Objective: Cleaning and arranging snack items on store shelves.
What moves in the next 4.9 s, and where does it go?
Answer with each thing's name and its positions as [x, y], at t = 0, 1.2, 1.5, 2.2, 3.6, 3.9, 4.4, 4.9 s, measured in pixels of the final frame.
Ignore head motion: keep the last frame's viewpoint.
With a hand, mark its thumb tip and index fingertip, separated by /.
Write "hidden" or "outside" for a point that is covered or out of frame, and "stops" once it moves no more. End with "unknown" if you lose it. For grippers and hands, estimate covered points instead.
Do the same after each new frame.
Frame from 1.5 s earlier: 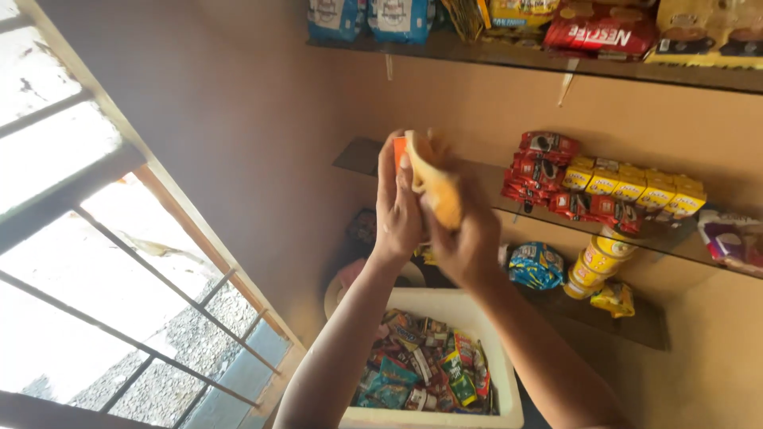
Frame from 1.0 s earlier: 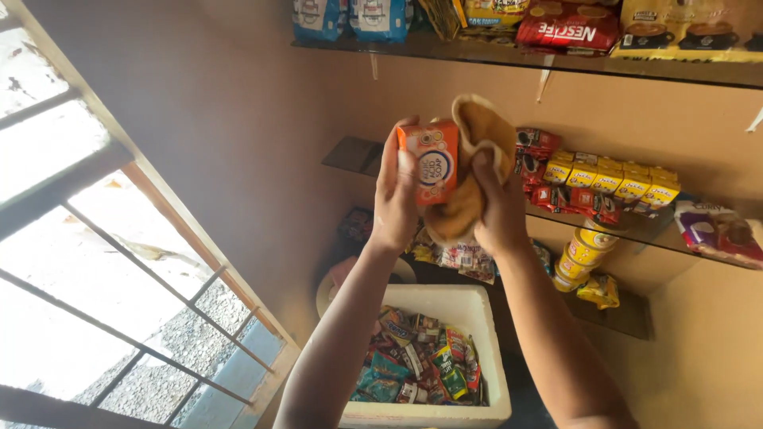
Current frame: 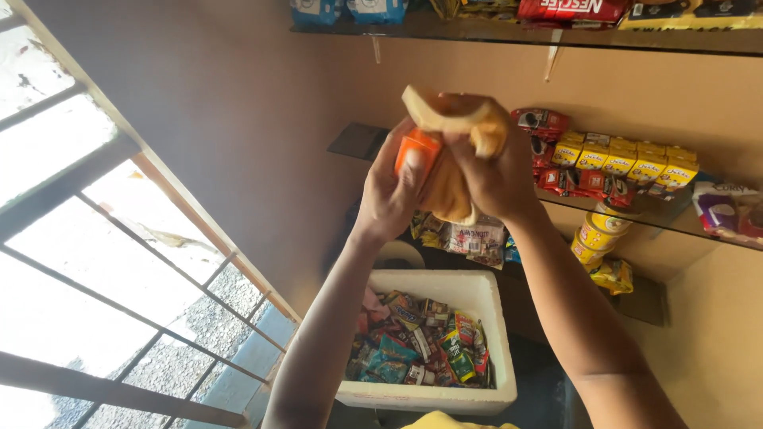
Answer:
yellow-orange cleaning cloth: [457, 143] [417, 180] [391, 216] [452, 219] [387, 175] [385, 161] [379, 150] [375, 162]
orange kojic soap box: [417, 157] [418, 115] [417, 138] [412, 202] [365, 161] [363, 142] [358, 128] [359, 135]
left hand: [426, 162]/[425, 123] [402, 165]/[418, 141] [379, 155]/[424, 149] [379, 196]/[392, 189] [359, 174]/[350, 156] [359, 154]/[349, 132] [360, 139]/[344, 120] [358, 147]/[343, 133]
right hand: [439, 148]/[435, 124] [412, 192]/[425, 148] [409, 199]/[408, 171] [442, 219]/[453, 177] [373, 177]/[386, 157] [372, 160]/[387, 147] [369, 146]/[381, 122] [371, 154]/[379, 139]

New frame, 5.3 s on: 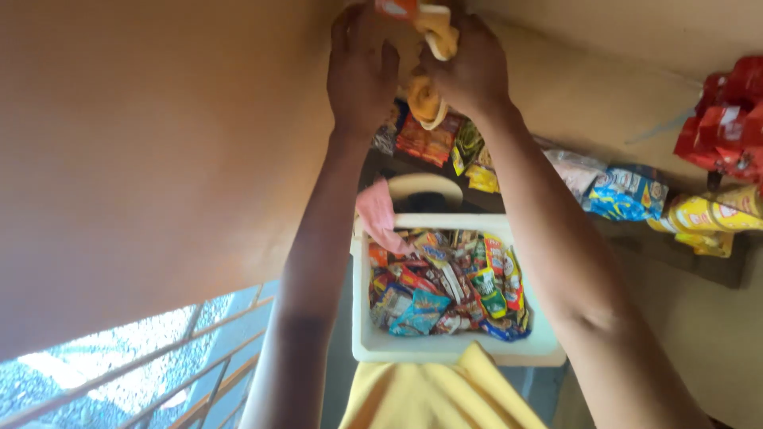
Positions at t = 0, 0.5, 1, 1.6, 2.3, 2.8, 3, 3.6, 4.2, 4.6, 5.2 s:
yellow-orange cleaning cloth: [433, 60] [448, 264] [418, 287] [403, 268] [390, 243] [420, 268] [454, 259] [474, 208] [571, 205] outside outside
orange kojic soap box: hidden hidden [370, 241] [370, 241] [368, 234] [384, 268] [393, 272] [439, 239] [473, 215] [582, 191] [543, 148]
left hand: [390, 47]/[368, 1] [406, 240]/[405, 234] [385, 266]/[372, 253] [391, 244]/[363, 238] [371, 233]/[351, 236] [372, 271]/[372, 262] [372, 271]/[381, 264] [420, 254]/[429, 219] [459, 277]/[462, 183] [563, 295]/[567, 117] [404, 198]/[609, 92]
right hand: [421, 54]/[435, 19] [438, 254]/[446, 238] [415, 284]/[421, 266] [405, 266]/[397, 249] [390, 248]/[386, 233] [422, 273]/[421, 261] [450, 267]/[454, 251] [473, 227]/[476, 193] [555, 238]/[608, 188] unknown

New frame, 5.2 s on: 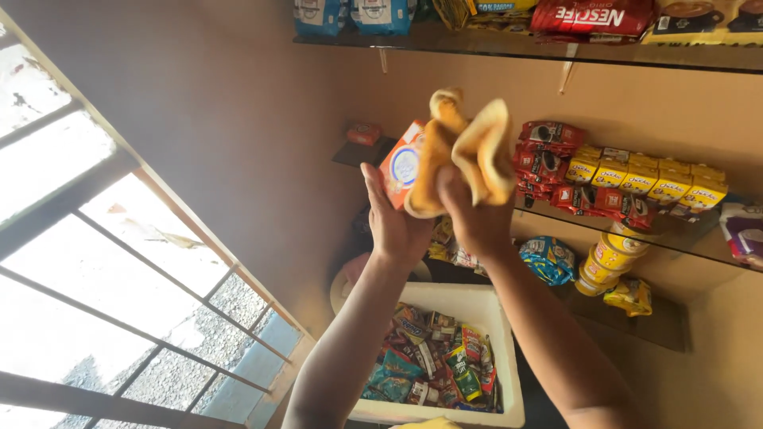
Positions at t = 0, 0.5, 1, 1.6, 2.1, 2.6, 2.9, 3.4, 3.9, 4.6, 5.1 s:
yellow-orange cleaning cloth: [461, 153] [468, 153] [458, 154] [471, 169] [418, 200] [414, 209] [442, 177] [478, 136] [420, 213] [450, 230] [390, 229]
orange kojic soap box: [405, 164] [411, 157] [409, 180] [417, 191] [399, 202] [402, 188] [404, 180] [416, 155] [401, 162] [409, 222] [363, 222]
left hand: [365, 168]/[413, 147] [393, 173]/[423, 151] [381, 184]/[413, 164] [428, 220]/[388, 162] [411, 231]/[400, 190] [412, 225]/[401, 183] [388, 188]/[393, 165] [386, 169]/[409, 145] [388, 166]/[419, 166] [393, 214]/[392, 201] [359, 234]/[348, 210]
right hand: [451, 169]/[471, 134] [452, 175]/[458, 156] [438, 175]/[466, 135] [429, 203]/[455, 156] [408, 226]/[414, 178] [413, 219]/[414, 187] [428, 185]/[443, 154] [446, 162]/[467, 142] [410, 229]/[423, 205] [428, 252]/[435, 213] [373, 243]/[382, 222]

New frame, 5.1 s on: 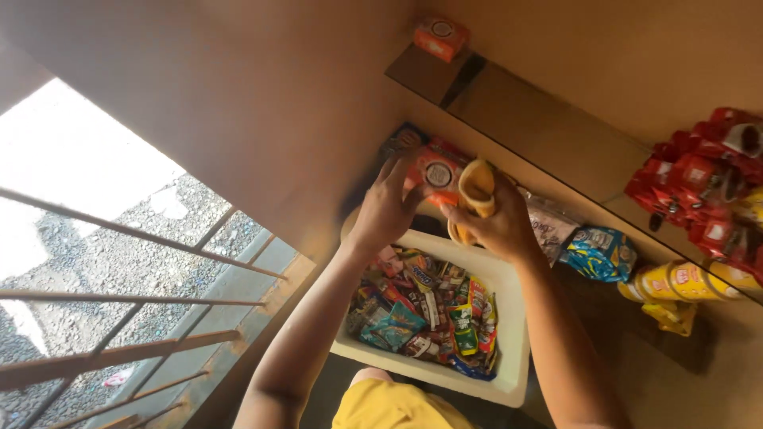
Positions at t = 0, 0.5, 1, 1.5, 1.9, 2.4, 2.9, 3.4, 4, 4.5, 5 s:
yellow-orange cleaning cloth: [475, 197] [459, 117] [483, 110] [492, 106] [481, 101] [458, 184] [448, 303] [393, 319] [390, 307] [396, 312] [415, 334]
orange kojic soap box: [438, 175] [434, 102] [452, 86] [454, 79] [445, 76] hidden hidden hidden hidden hidden hidden
orange kojic soap box: hidden hidden hidden hidden hidden hidden hidden hidden hidden [379, 306] [393, 318]
left hand: [427, 188]/[419, 148] [426, 116]/[421, 81] [433, 104]/[447, 71] [451, 100]/[443, 63] [445, 107]/[430, 63] [407, 166]/[403, 142] [388, 290]/[389, 282] [378, 301]/[377, 288] [396, 296]/[385, 274] [388, 315]/[371, 293] [397, 335]/[381, 314]
right hand: [446, 210]/[464, 181] [438, 130]/[461, 103] [456, 119]/[488, 87] [463, 112]/[503, 90] [451, 109]/[490, 88] [450, 171]/[472, 160] [434, 297]/[442, 290] [392, 320]/[401, 308] [395, 315]/[395, 286] [403, 318]/[404, 291] [417, 337]/[414, 324]

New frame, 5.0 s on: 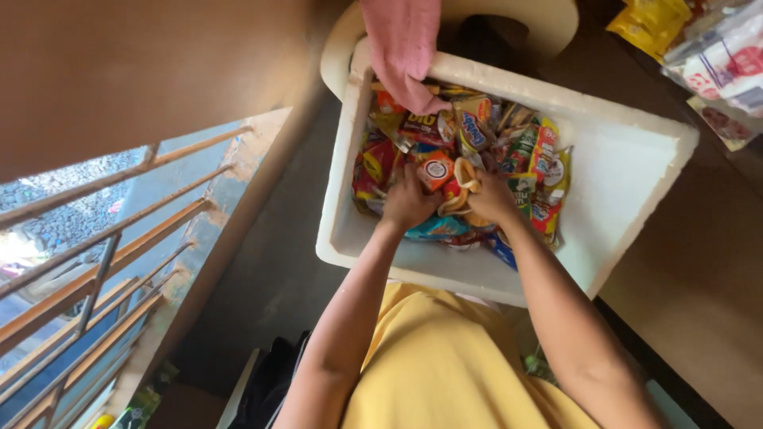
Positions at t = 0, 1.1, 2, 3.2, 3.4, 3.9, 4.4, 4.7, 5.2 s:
yellow-orange cleaning cloth: [465, 187] [683, 346] hidden hidden hidden hidden hidden hidden hidden
orange kojic soap box: [435, 170] [549, 170] hidden hidden hidden hidden hidden hidden hidden
left hand: [440, 194]/[416, 166] [540, 221]/[570, 154] unknown
right hand: [468, 193]/[464, 173] [595, 383]/outside unknown

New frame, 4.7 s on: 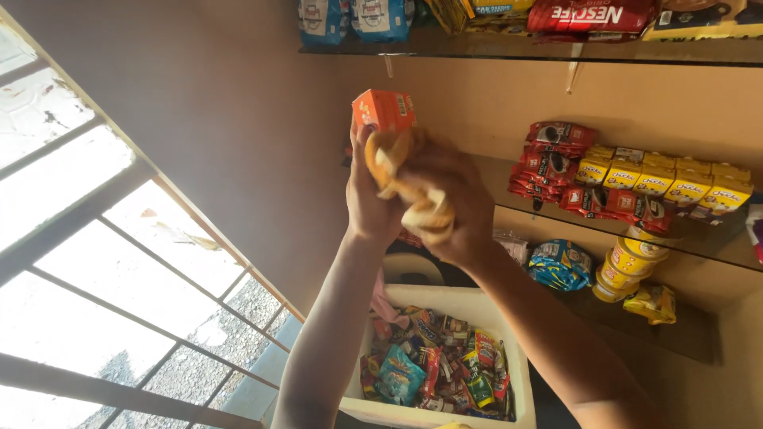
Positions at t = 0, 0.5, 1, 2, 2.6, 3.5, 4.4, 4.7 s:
yellow-orange cleaning cloth: [405, 179] [430, 166] [393, 174] [470, 163] [442, 161] [429, 205] [376, 182] [375, 171]
orange kojic soap box: [384, 118] [380, 135] [387, 118] [397, 153] [405, 176] [394, 199] [353, 176] [356, 167]
left hand: [379, 162]/[387, 127] [366, 143]/[378, 123] [406, 163]/[405, 139] [388, 169]/[388, 135] [425, 176]/[374, 119] [385, 189]/[377, 176] [352, 181]/[339, 166] [354, 168]/[347, 158]
right hand: [402, 194]/[412, 163] [416, 181]/[436, 163] [394, 188]/[400, 167] [465, 165]/[475, 155] [437, 170]/[448, 151] [400, 228]/[412, 180] [361, 193]/[379, 176] [363, 179]/[377, 159]

